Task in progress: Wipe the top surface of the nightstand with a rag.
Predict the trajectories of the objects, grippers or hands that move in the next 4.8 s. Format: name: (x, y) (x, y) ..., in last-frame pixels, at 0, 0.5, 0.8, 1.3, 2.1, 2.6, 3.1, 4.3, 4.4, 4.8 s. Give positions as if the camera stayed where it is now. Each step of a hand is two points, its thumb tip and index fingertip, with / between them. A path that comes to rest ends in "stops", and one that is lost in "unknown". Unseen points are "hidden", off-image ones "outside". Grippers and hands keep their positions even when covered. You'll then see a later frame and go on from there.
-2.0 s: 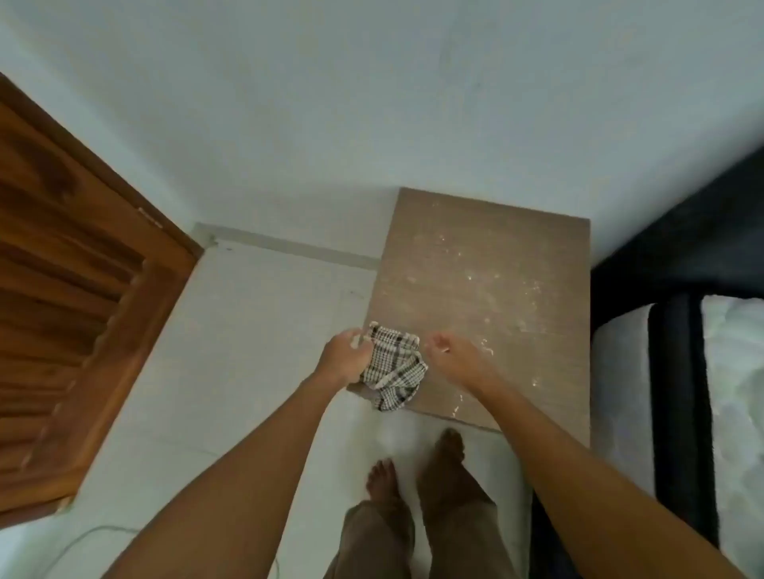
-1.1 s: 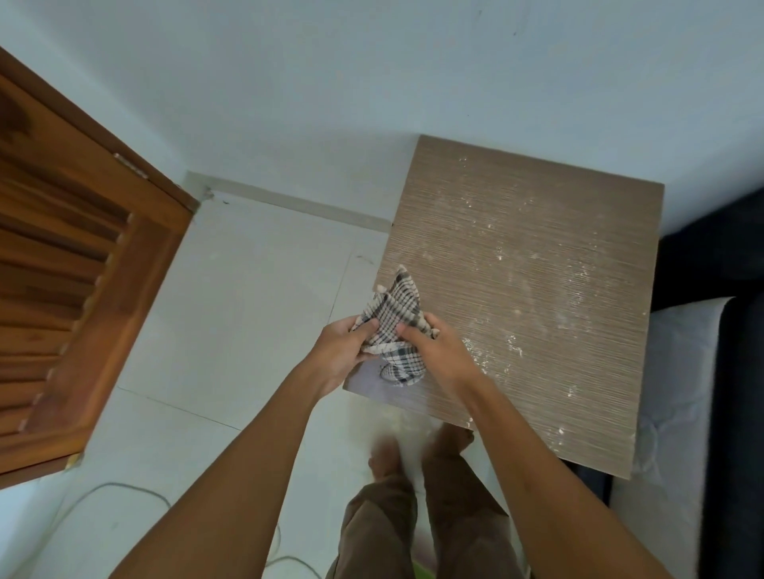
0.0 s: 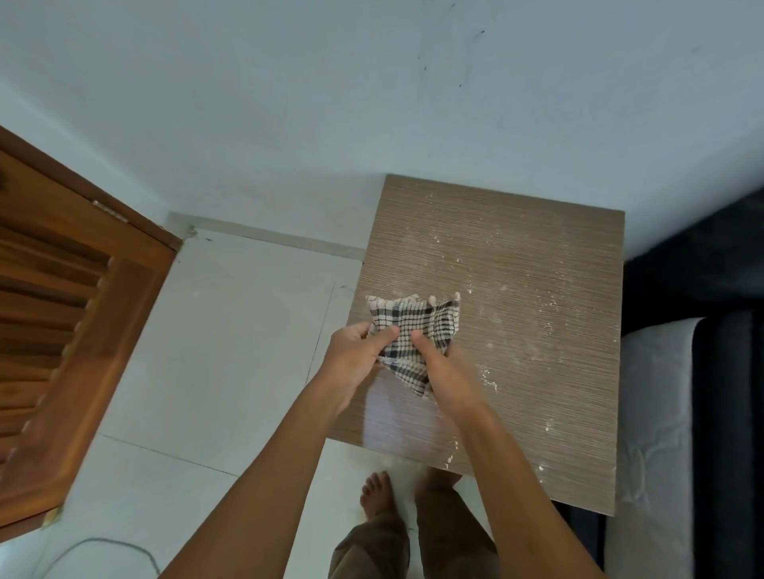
checkered rag: (413, 333) (475, 253) (428, 172) (407, 193) (387, 356) (397, 236) (403, 186) (412, 334) (438, 293) (490, 173)
left hand: (397, 328)/(400, 336) (362, 278)/(358, 277) (355, 285)/(362, 285) (356, 283)/(365, 283) (352, 288)/(367, 291) (356, 289)/(364, 288) (355, 289)/(363, 288) (396, 284)/(368, 253) (409, 280)/(375, 244) (409, 273)/(367, 238)
right hand: (412, 331)/(405, 331) (474, 247)/(476, 239) (448, 174)/(436, 156) (423, 209)/(409, 183) (394, 362)/(373, 336) (412, 251)/(394, 234) (421, 202)/(410, 179) (418, 347)/(404, 329) (442, 301)/(432, 296) (499, 192)/(486, 177)

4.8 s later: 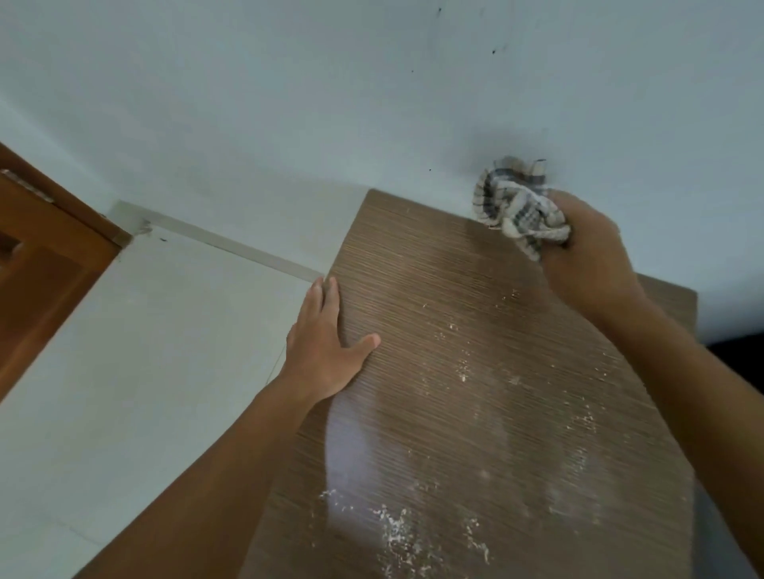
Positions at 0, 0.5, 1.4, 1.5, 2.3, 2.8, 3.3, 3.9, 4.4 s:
checkered rag: (518, 205) (432, 293) (575, 328) (591, 280) (440, 480) (493, 365) (389, 522) (733, 362) (607, 299)
left hand: (378, 332)/(327, 271) (377, 333)/(330, 272) (393, 334)/(354, 268) (423, 338)/(392, 266) (441, 347)/(416, 267) (429, 333)/(415, 267) (428, 319)/(417, 268) (502, 367)/(473, 278) (507, 370)/(478, 280)
right hand: (529, 235)/(513, 210) (444, 310)/(430, 263) (567, 350)/(560, 330) (593, 301)/(580, 275) (440, 508)/(439, 442) (493, 371)/(495, 331) (416, 513)/(380, 490) (729, 379)/(740, 363) (628, 329)/(616, 285)

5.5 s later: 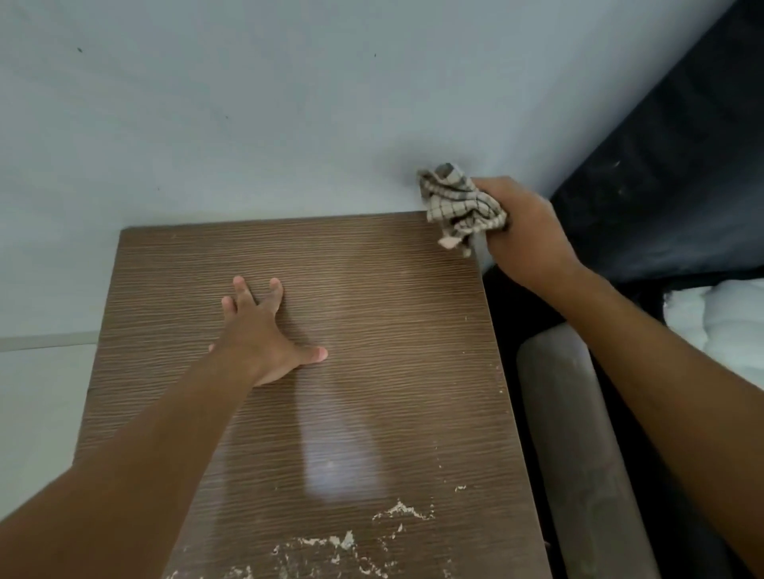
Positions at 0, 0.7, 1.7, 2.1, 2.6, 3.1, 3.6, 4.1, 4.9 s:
checkered rag: (458, 208) (428, 395) (432, 480) outside outside outside (403, 437) (317, 474) (288, 344)
left hand: (327, 352)/(275, 276) (326, 353)/(274, 277) (324, 362)/(277, 286) (301, 427)/(273, 333) (300, 439)/(275, 344) (299, 437)/(275, 343) (299, 440)/(275, 345) (268, 406)/(275, 345) (142, 472)/(126, 431)
right hand: (481, 224)/(457, 191) (434, 408)/(423, 367) (436, 513)/(452, 445) outside/(301, 535) outside outside (413, 478)/(398, 444) (339, 489)/(331, 432) (315, 354)/(283, 324)

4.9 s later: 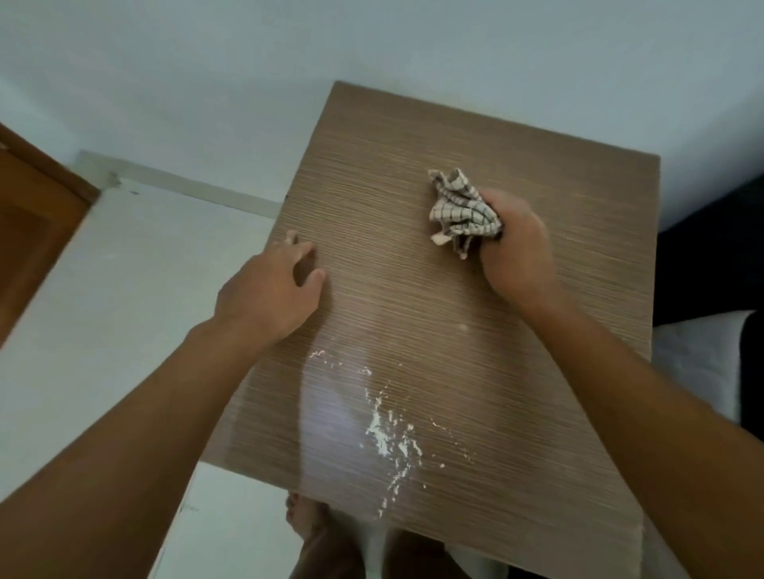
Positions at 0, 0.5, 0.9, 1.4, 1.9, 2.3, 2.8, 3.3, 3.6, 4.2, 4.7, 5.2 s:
checkered rag: (461, 212) (356, 408) (383, 283) (288, 229) (346, 459) (265, 351) (326, 523) (546, 354) (476, 372) outside (418, 303) outside
left hand: (323, 265)/(312, 234) (281, 254)/(286, 235) (238, 314)/(241, 316) (241, 315)/(241, 323) (235, 339)/(237, 339) (234, 343)/(234, 342) (288, 355)/(236, 308) (303, 364)/(237, 306) (304, 361)/(236, 297) stops
right hand: (482, 230)/(464, 193) (374, 408)/(350, 374) (385, 290)/(372, 256) (319, 232)/(286, 204) (373, 450)/(316, 428) (278, 350)/(246, 318) (329, 506)/(299, 480) (557, 382)/(547, 334) (491, 414)/(495, 351) outside/(278, 534) (434, 324)/(419, 290) outside/(265, 555)

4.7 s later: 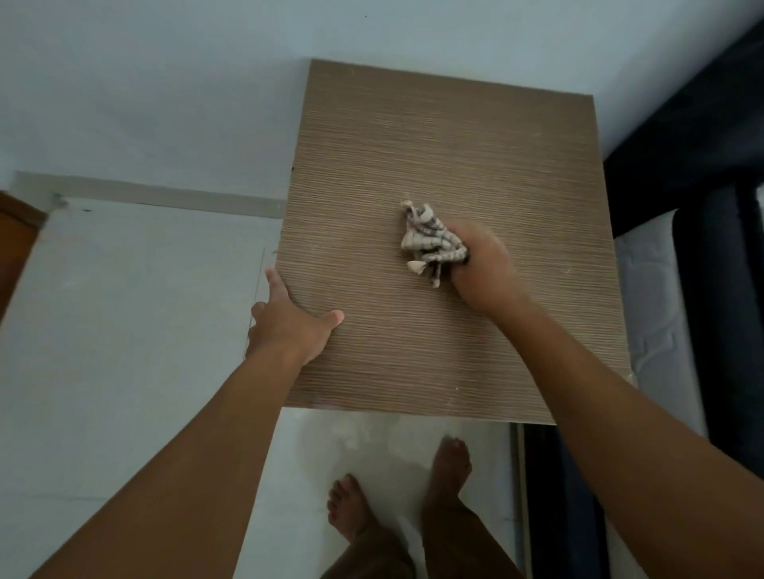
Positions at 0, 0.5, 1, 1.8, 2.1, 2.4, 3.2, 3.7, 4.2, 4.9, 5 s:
checkered rag: (430, 241) (366, 500) (486, 353) (506, 375) (642, 236) (587, 174) (569, 477) (481, 143) (351, 284) (328, 222) (324, 228)
left hand: (340, 309)/(265, 266) (341, 309)/(267, 265) (340, 308)/(261, 266) (392, 313)/(326, 239) (461, 314)/(421, 233) (472, 312)/(433, 237) (471, 313)/(432, 241) (426, 269)/(382, 222) (306, 278)/(277, 250) (237, 308)/(266, 324) (226, 302)/(264, 321)
right hand: (447, 255)/(429, 229) (380, 494)/(358, 460) (500, 386)/(504, 341) (504, 382)/(514, 346) (643, 248)/(642, 220) (594, 185)/(577, 165) (567, 481)/(548, 435) (501, 158)/(483, 134) (371, 292)/(351, 261) (354, 234)/(334, 206) (344, 238)/(330, 212)

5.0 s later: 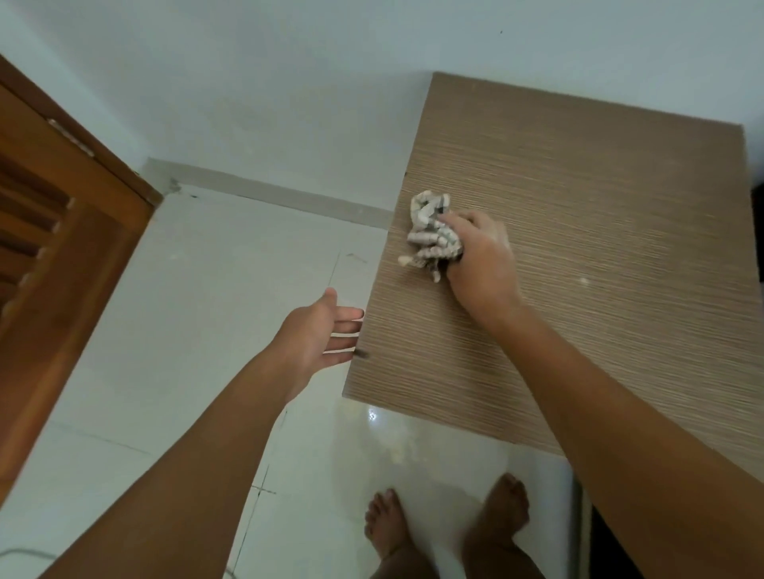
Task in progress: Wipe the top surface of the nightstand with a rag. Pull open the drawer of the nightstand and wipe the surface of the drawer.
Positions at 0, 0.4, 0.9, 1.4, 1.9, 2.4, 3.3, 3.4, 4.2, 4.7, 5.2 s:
checkered rag: (431, 234) (371, 476) (589, 299) (640, 232) outside outside (632, 501) (615, 498) (383, 441) (297, 444) (328, 438)
brown wooden drawer: hidden hidden hidden (504, 431) (504, 431) (512, 432) (494, 431) (494, 429) (510, 443) (513, 443) (517, 440)
left hand: (331, 293)/(363, 317) (367, 305)/(366, 307) (432, 286)/(392, 269) (464, 262)/(401, 236) (460, 341)/(383, 285) (374, 398)/(348, 374) (353, 401)/(347, 397) (353, 404)/(346, 395) (347, 409)/(351, 402) (329, 415)/(340, 426) (342, 407)/(350, 409)
right hand: (450, 247)/(439, 219) (388, 482)/(356, 448) (592, 305)/(576, 268) (645, 229)/(626, 232) outside outside (652, 529)/(648, 504) (638, 524)/(634, 499) (400, 452)/(401, 424) (316, 452)/(303, 442) (350, 443)/(325, 429)

